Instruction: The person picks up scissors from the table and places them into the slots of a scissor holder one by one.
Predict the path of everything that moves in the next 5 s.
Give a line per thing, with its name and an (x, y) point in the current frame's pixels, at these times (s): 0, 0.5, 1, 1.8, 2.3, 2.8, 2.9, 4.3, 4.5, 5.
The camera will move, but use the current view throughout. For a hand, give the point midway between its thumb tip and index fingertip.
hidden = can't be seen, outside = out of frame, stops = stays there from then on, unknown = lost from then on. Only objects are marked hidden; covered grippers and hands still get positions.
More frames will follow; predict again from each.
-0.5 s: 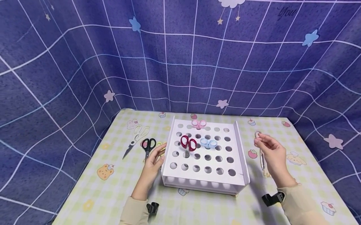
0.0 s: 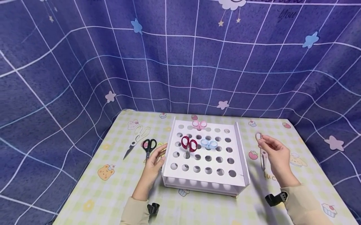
right hand: (256, 138) (258, 139) (260, 140) (265, 138) (268, 137) (267, 136) (267, 136) (270, 136) stops

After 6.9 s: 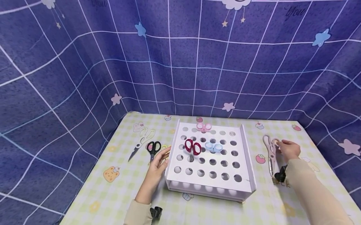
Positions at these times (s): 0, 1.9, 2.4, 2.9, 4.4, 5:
large pale pink scissors: (272, 154) hidden hidden hidden (275, 131) (269, 125)

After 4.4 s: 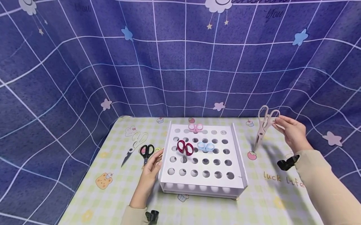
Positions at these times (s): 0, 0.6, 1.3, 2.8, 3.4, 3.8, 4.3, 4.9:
large pale pink scissors: (263, 128) (257, 122) (254, 113) (243, 108) (238, 114) (236, 116) (235, 118) (234, 121)
right hand: (273, 118) (268, 113) (266, 103) (258, 97) (253, 104) (250, 106) (250, 108) (247, 112)

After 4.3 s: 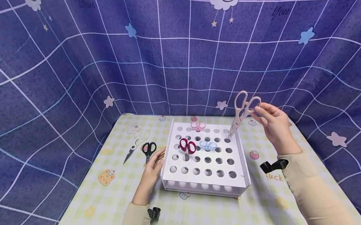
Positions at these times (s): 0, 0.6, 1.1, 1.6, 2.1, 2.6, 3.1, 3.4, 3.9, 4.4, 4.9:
large pale pink scissors: (239, 117) (237, 120) (235, 123) (234, 125) (233, 127) (232, 128) (231, 130) stops
right hand: (254, 107) (251, 111) (248, 114) (247, 117) (245, 119) (243, 122) (242, 124) stops

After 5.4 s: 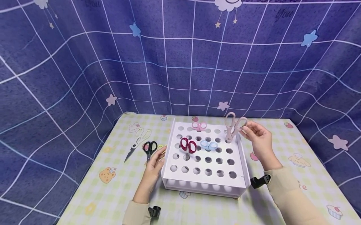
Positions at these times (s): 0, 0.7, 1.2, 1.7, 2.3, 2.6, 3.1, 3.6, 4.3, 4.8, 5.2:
right hand: (240, 126) (241, 126) (238, 127) (238, 130) (239, 136) (238, 138) (238, 140) stops

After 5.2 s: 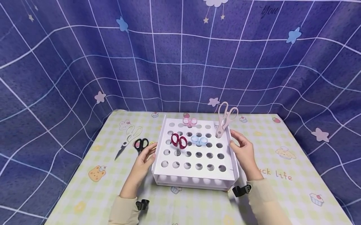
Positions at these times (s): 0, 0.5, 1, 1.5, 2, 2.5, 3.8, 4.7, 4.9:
left hand: (153, 149) (152, 148) (146, 145) (136, 135) (133, 132) (129, 129) (122, 127) (124, 131) (124, 131)

